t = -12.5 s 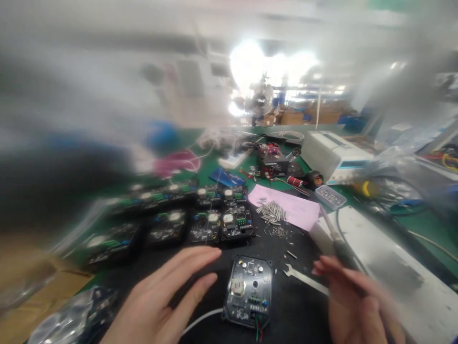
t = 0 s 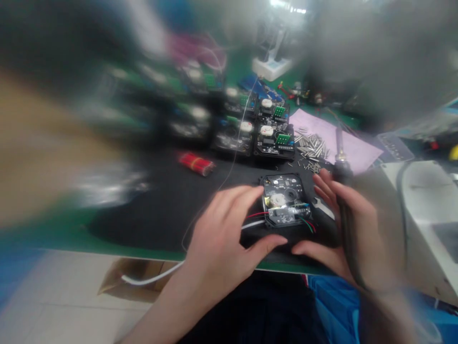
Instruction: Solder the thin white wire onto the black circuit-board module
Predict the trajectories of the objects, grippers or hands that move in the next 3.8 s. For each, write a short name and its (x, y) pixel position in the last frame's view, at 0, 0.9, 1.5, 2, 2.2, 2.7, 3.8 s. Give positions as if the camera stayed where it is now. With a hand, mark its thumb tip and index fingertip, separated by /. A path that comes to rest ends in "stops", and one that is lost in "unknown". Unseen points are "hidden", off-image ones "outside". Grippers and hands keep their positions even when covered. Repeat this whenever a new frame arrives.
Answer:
black circuit-board module with wires: (284, 201) (268, 215) (268, 215) (268, 215) (268, 215) (268, 213) (262, 212)
soldering iron: (345, 196) (324, 202) (322, 204) (322, 205) (321, 205) (321, 204) (313, 206)
white wire: (168, 273) (168, 273) (168, 273) (188, 234) (189, 233) (159, 246) (159, 246)
left hand: (277, 235)/(261, 189) (223, 214)/(228, 208) (226, 216)/(231, 215) (221, 219)/(216, 206) (216, 226)/(217, 221) (253, 236)/(262, 229) (256, 226)/(259, 220)
right hand: (297, 248)/(335, 186) (284, 252)/(311, 199) (284, 251)/(311, 199) (286, 250)/(311, 199) (286, 252)/(313, 200) (285, 251)/(311, 200) (293, 263)/(300, 231)

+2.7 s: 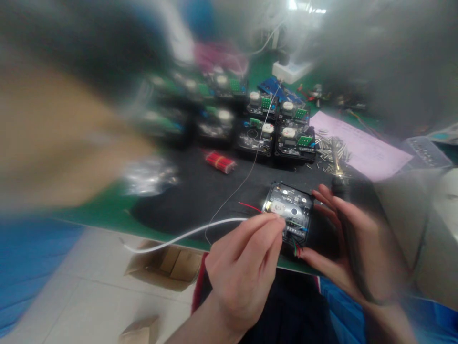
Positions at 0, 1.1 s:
left hand: (274, 231)/(285, 224) (277, 222)/(281, 216)
right hand: (303, 249)/(334, 200) (314, 260)/(327, 226)

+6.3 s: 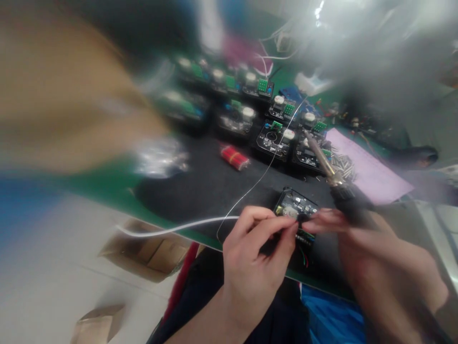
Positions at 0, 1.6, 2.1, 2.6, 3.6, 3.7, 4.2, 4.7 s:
black circuit-board module with wires: (296, 218) (298, 219) (298, 219) (298, 219) (299, 208) stops
soldering iron: (349, 204) hidden hidden hidden (349, 223) (351, 223) (356, 223) (355, 222)
left hand: (288, 229)/(297, 223) (280, 221)/(282, 232) (279, 221)/(280, 231) (280, 221)/(280, 233) (272, 225)/(278, 205) (276, 233)/(283, 217) (284, 247)/(305, 241) (285, 245)/(305, 241)

